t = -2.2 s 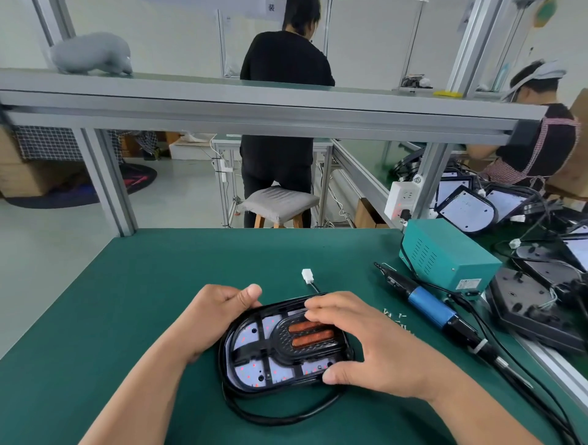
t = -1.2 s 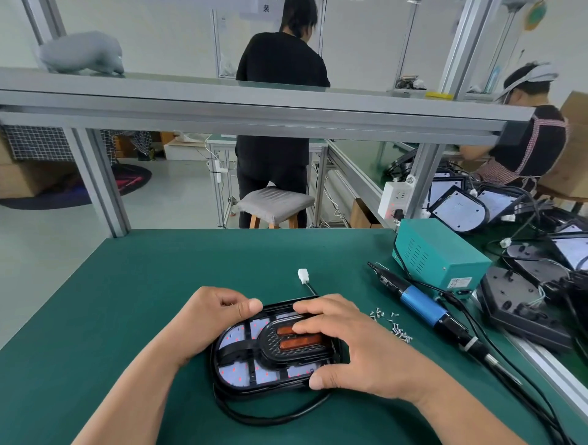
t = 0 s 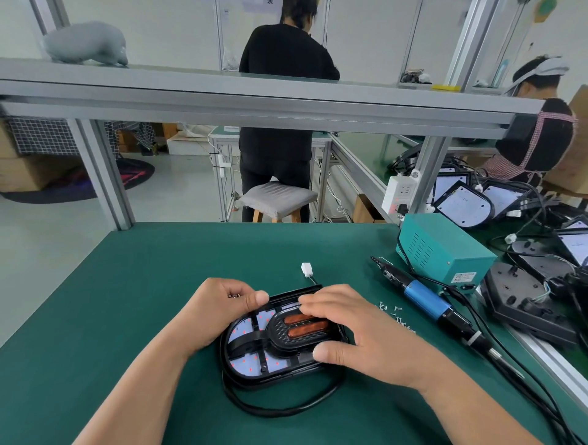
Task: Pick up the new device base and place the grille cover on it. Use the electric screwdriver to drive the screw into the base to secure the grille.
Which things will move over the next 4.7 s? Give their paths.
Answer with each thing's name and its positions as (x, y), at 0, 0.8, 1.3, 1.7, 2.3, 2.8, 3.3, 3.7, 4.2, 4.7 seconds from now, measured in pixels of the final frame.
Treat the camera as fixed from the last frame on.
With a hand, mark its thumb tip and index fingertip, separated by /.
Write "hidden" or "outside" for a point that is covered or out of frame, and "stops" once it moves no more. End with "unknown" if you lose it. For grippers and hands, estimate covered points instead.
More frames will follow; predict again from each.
black device base with LED board and cable: (283, 339) (286, 346) (294, 346) (296, 346) (307, 349) stops
black grille cover with two orange reflectors: (292, 330) (297, 341) (302, 340) (303, 341) (315, 342) stops
blue and black electric screwdriver: (427, 300) (427, 300) (427, 300) (427, 300) (427, 300) (427, 300) (432, 299) (430, 298) (431, 273) (448, 264)
handful of small silver screws: hidden hidden hidden hidden (218, 296) (218, 301) (217, 293) (214, 299) (229, 291) (241, 301)
left hand: (270, 293)/(259, 307) (275, 289)/(259, 315) (282, 303)/(277, 307) (280, 285)/(258, 318) (232, 285)/(240, 269) (231, 285)/(242, 274) (229, 288)/(237, 269) (228, 278)/(239, 270) (236, 279)/(245, 278) (253, 279)/(267, 289)
right hand: (312, 347)/(302, 300) (318, 356)/(306, 319) (322, 321)/(316, 288) (326, 317)/(320, 288) (329, 307)/(326, 284) (366, 274)/(365, 266) (418, 292)/(432, 289) (415, 307)/(429, 291) (419, 276)/(429, 287) (431, 246)/(425, 255)

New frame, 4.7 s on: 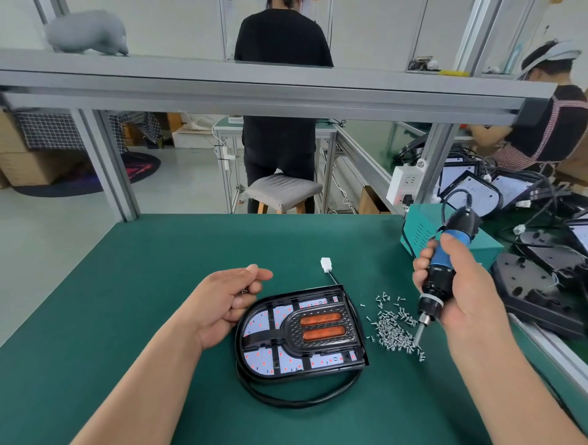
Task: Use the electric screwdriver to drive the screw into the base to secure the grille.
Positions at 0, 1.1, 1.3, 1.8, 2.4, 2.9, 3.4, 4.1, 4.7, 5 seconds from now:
blue and black electric screwdriver: (449, 251) (418, 243) (429, 249) (396, 232) (370, 239) (366, 239) (369, 248) (368, 250) (379, 244) (370, 255)
handful of small silver screws: (244, 291) (263, 300) hidden hidden hidden hidden hidden hidden hidden hidden
small silver screw: hidden hidden hidden (286, 288) (289, 290) (289, 290) (290, 287) (289, 286) (296, 287) (298, 307)
left hand: (256, 269)/(270, 279) (274, 293)/(289, 296) (276, 295)/(287, 294) (281, 298)/(290, 291) (284, 298)/(289, 293) (285, 298)/(289, 289) (282, 296)/(284, 289) (283, 294)/(287, 286) (282, 300)/(286, 308) (280, 317)/(287, 318)
right hand: (436, 236)/(429, 245) (402, 223)/(416, 216) (426, 219)/(429, 224) (388, 203)/(391, 207) (362, 210)/(365, 214) (361, 210)/(364, 211) (362, 226)/(367, 231) (364, 225)/(365, 232) (375, 219)/(379, 222) (370, 223)/(376, 218)

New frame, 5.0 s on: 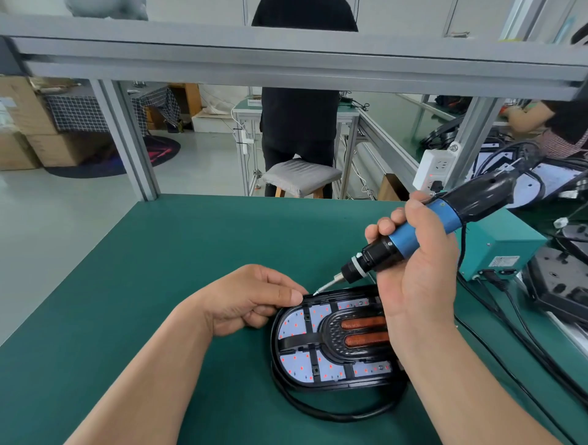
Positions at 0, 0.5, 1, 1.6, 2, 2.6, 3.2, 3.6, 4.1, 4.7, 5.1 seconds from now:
blue and black electric screwdriver: (424, 229) (395, 239) (386, 241) (377, 244) (367, 246) (357, 253) (454, 226) (455, 231) (443, 233) (406, 229) (408, 229)
small silver screw: (316, 293) (312, 308) (311, 312) (309, 312) stops
left hand: (298, 301)/(305, 303) (299, 301)/(305, 302) (299, 300)/(306, 302) (293, 316)/(302, 310) (291, 315)/(301, 309) (292, 314)/(303, 308) (276, 270)/(287, 271) (292, 266)/(294, 270) (290, 272)/(298, 270) (294, 274)/(301, 272) (298, 275)/(299, 283)
right hand: (400, 206)/(407, 200) (363, 228)/(378, 207) (355, 232)/(365, 209) (344, 235)/(350, 211) (335, 229)/(343, 213) (323, 247)/(332, 230) (438, 200)/(439, 194) (441, 204)/(445, 204) (428, 205)/(432, 205) (406, 205)/(398, 208) (418, 205)/(403, 206)

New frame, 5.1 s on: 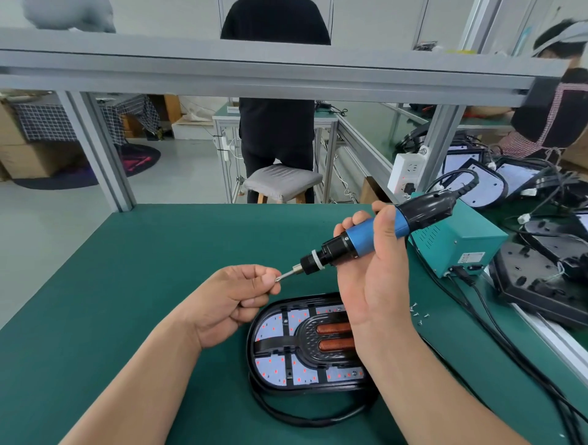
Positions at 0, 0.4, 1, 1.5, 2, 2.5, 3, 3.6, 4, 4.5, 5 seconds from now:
blue and black electric screwdriver: (377, 231) (381, 231) (378, 232) (379, 231) (375, 231) (371, 229) (371, 224) (381, 232) (398, 236) (382, 261) (370, 271)
small silver screw: (277, 279) (279, 278) (280, 280) (282, 280) (282, 282) (281, 279) (278, 270) (282, 266) (291, 276) (294, 357) (294, 366)
left hand: (274, 281)/(275, 289) (276, 279)/(274, 290) (275, 278)/(275, 291) (278, 280)/(277, 293) (278, 282)/(277, 293) (277, 280)/(273, 292) (275, 274)/(272, 286) (273, 258)/(284, 271) (282, 294)/(285, 303) (283, 308)/(285, 307) (282, 307)/(285, 307)
right hand: (385, 208)/(372, 210) (388, 208)/(377, 210) (384, 209)/(374, 211) (384, 210)/(375, 210) (381, 209)/(372, 209) (357, 221)/(367, 214) (359, 212)/(362, 211) (369, 214)/(367, 220) (384, 219)/(382, 224) (356, 252)/(361, 233) (340, 268)/(345, 239)

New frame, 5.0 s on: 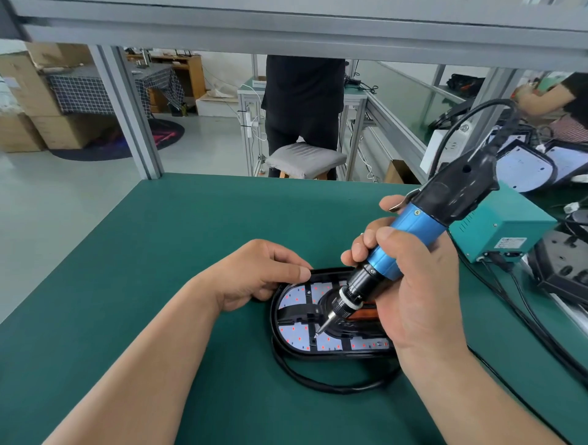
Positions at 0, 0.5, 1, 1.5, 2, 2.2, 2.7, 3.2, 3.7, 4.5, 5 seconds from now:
black device base with LED board and cable: (341, 314) (340, 316) (340, 316) (340, 317) (343, 316) (343, 316) (343, 316) (312, 325) (322, 330) stops
black grille cover with two orange reflectors: (350, 312) (350, 312) (350, 312) (350, 312) (350, 312) (350, 312) (350, 312) (322, 320) (334, 325) stops
blue and black electric screwdriver: (407, 242) (390, 263) (384, 269) (379, 275) (457, 226) (504, 224) (522, 219) (460, 230) (488, 227) (435, 219) (435, 217)
small silver screw: (315, 337) (311, 345) (311, 344) (312, 347) (291, 358) stops
left hand: (307, 278)/(309, 278) (308, 279)/(308, 282) (308, 279)/(308, 280) (309, 278)/(308, 282) (285, 249)/(295, 252) (272, 250)/(285, 243) (285, 241)/(288, 244) (288, 243)/(295, 248) (299, 250)/(304, 254) (316, 267)/(323, 261) (319, 273)/(324, 265)
right hand: (375, 237)/(381, 209) (351, 255)/(355, 230) (343, 263)/(350, 238) (338, 270)/(342, 238) (435, 201)/(433, 192) (489, 194)/(489, 195) (497, 199)/(501, 191) (433, 213)/(431, 200) (471, 198)/(473, 200) (439, 190)/(428, 194) (437, 190)/(426, 194)

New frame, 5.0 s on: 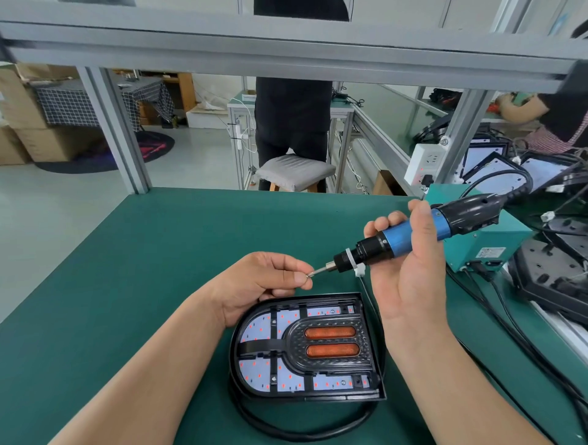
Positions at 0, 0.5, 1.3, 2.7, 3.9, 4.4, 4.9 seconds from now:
black grille cover with two orange reflectors: (318, 343) (318, 343) (318, 343) (318, 343) (323, 328) (323, 342) (324, 346)
blue and black electric screwdriver: (415, 230) (407, 235) (440, 234) (443, 236) (400, 228) (454, 228) (452, 236)
small silver screw: (309, 276) (309, 278) (324, 272) (348, 307) (348, 307) hidden hidden
left hand: (306, 287)/(311, 280) (303, 285)/(309, 277) (307, 278)/(306, 288) (313, 298)/(308, 303) (312, 300)/(307, 308) (315, 292)/(307, 304) (293, 266)/(297, 272)
right hand: (416, 205)/(407, 209) (398, 216)/(399, 219) (438, 213)/(428, 217) (418, 217)/(422, 203) (368, 221)/(378, 210) (437, 206)/(434, 197) (441, 213)/(437, 211)

